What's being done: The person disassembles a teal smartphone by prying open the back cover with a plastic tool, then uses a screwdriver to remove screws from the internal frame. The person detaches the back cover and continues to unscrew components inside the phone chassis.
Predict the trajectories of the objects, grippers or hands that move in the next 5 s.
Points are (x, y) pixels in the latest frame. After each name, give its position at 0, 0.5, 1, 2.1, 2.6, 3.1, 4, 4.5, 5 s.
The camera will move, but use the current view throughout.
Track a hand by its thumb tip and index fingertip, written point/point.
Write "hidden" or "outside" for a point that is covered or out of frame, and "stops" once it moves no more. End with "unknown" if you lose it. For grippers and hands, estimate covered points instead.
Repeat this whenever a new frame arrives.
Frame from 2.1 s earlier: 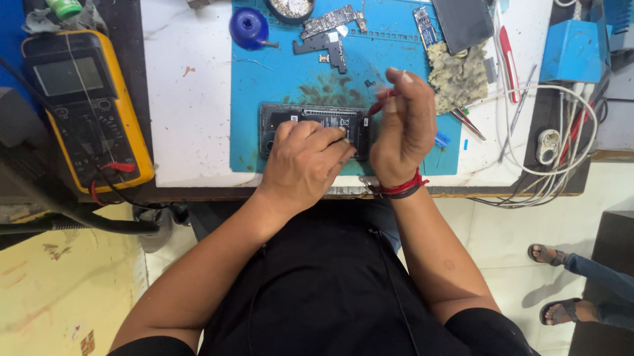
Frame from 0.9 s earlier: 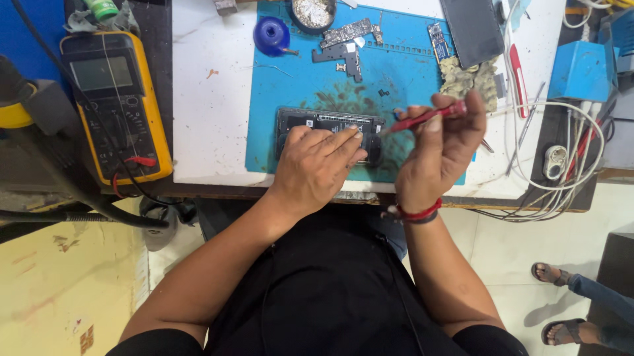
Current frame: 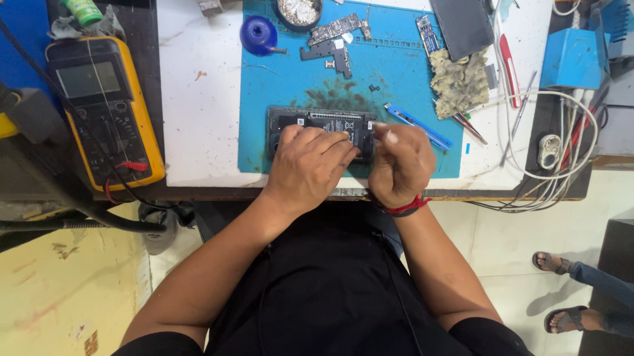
red precision screwdriver: (386, 135) (398, 123) (397, 118) (391, 121) (404, 134) (410, 136) (385, 144) (399, 137) (390, 142)
right hand: (384, 137)/(391, 133) (396, 124)/(413, 113) (406, 120)/(417, 101) (402, 126)/(414, 106) (420, 139)/(448, 119) (419, 142)/(444, 125) (393, 155)/(396, 148) (398, 143)/(415, 132) (394, 151)/(410, 140)

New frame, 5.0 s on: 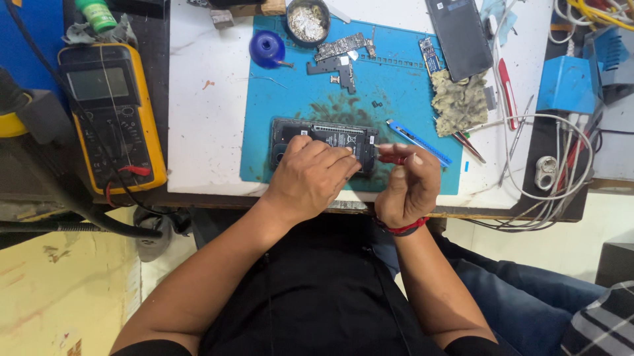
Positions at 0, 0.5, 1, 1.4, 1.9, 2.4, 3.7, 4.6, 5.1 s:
red precision screwdriver: (394, 157) (390, 154) (395, 156) (395, 149) (396, 149) (413, 157) (388, 172) (392, 167) (395, 168)
left hand: (355, 170)/(352, 160) (348, 160)/(344, 153) (308, 103)/(312, 77) (362, 173)/(352, 146) (366, 183)/(359, 153) (366, 179)/(364, 156) (359, 171)/(355, 163) stops
right hand: (397, 166)/(414, 157) (388, 157)/(403, 148) (399, 158)/(409, 147) (401, 152)/(409, 139) (401, 153)/(409, 137) (425, 162)/(455, 148) (386, 174)/(398, 170) (399, 174)/(412, 160) (404, 173)/(416, 157)

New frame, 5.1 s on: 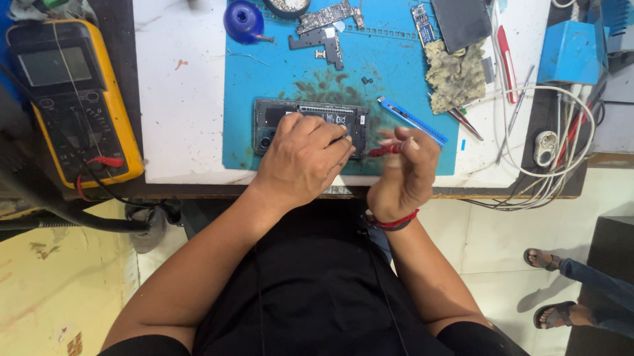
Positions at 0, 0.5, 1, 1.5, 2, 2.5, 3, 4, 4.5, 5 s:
red precision screwdriver: (389, 149) (408, 138) (396, 152) (389, 157) (376, 156) (377, 154) (380, 151) (383, 150) (406, 137) (405, 144)
left hand: (351, 153)/(347, 142) (355, 158)/(357, 142) (349, 151)/(348, 138) (349, 151)/(347, 139) (348, 151)/(348, 138) (349, 150)/(348, 137) (348, 150)/(347, 137) (349, 151)/(348, 138) (356, 154)/(356, 139) (325, 105)/(321, 82)
right hand: (399, 154)/(411, 137) (424, 143)/(460, 123) (402, 159)/(431, 146) (389, 163)/(417, 158) (381, 157)/(390, 155) (387, 156)/(392, 149) (386, 155)/(395, 144) (388, 153)/(409, 137) (425, 141)/(453, 124) (386, 137)/(407, 110)

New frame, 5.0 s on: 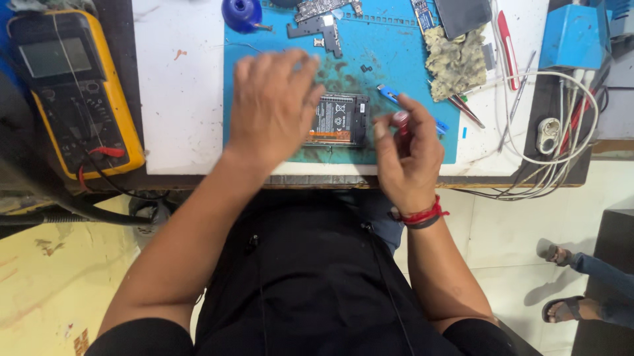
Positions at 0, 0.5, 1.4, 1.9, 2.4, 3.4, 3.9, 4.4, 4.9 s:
teal smartphone with exposed battery: (311, 119) (311, 119) (309, 123) (327, 121) (342, 143) (332, 142) (340, 139) (351, 133) (337, 120)
red precision screwdriver: (402, 132) (361, 139) (391, 52) (409, 38) stops
left hand: (323, 96)/(318, 72) (339, 148)/(341, 131) (333, 149)/(328, 85) (347, 137)/(336, 112) (328, 148)/(354, 129) (326, 155)/(352, 138) (348, 151)/(366, 135) (367, 154)/(368, 143) (361, 135)/(359, 138)
right hand: (384, 128)/(405, 99) (358, 154)/(353, 116) (389, 54)/(393, 38) (418, 91)/(436, 79) (362, 155)/(399, 146) (374, 158)/(395, 159) (371, 165)/(385, 165) (389, 166)/(396, 165) (399, 133)/(410, 132)

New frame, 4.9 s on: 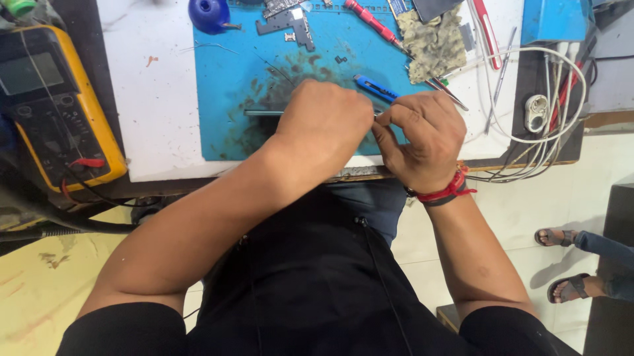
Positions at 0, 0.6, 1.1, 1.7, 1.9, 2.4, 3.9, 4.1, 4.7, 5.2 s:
teal smartphone with exposed battery: (312, 114) (310, 115) (308, 118) (320, 93) (311, 102) (292, 123) (279, 118) (280, 120) (269, 112) (309, 143)
left hand: (342, 127)/(340, 130) (338, 127)/(338, 131) (333, 121)/(333, 124) (331, 108)/(342, 74) (332, 125)/(331, 70) (339, 138)/(334, 80) (344, 162)/(324, 116) (347, 162)/(331, 125) (330, 168)/(322, 103) (255, 89)/(337, 89)
right hand: (377, 121)/(385, 119) (378, 119)/(380, 117) (366, 126)/(362, 117) (392, 110)/(371, 92) (366, 116)/(353, 100) (353, 141)/(356, 110) (348, 136)/(358, 117) (344, 136)/(348, 115) (326, 107)/(329, 105) (321, 126)/(354, 92)

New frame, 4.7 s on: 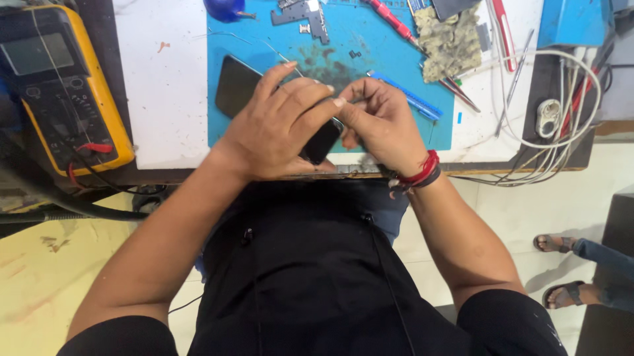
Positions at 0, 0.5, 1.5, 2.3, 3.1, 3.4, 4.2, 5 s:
teal smartphone with exposed battery: (278, 107) (321, 142) (333, 183) (327, 180) (337, 142) (310, 133) (306, 130) (296, 120)
left hand: (338, 167)/(335, 101) (270, 84)/(351, 86) (317, 116)/(377, 149) (308, 112)/(365, 139) (343, 181)/(336, 104) (344, 169)/(284, 96) (343, 180)/(277, 116) (315, 172)/(253, 92)
right hand: (337, 104)/(339, 101) (334, 125)/(371, 92) (359, 158)/(382, 141) (349, 156)/(366, 130) (362, 157)/(373, 125) (343, 164)/(349, 148) (339, 164)/(360, 154) (341, 156)/(349, 134)

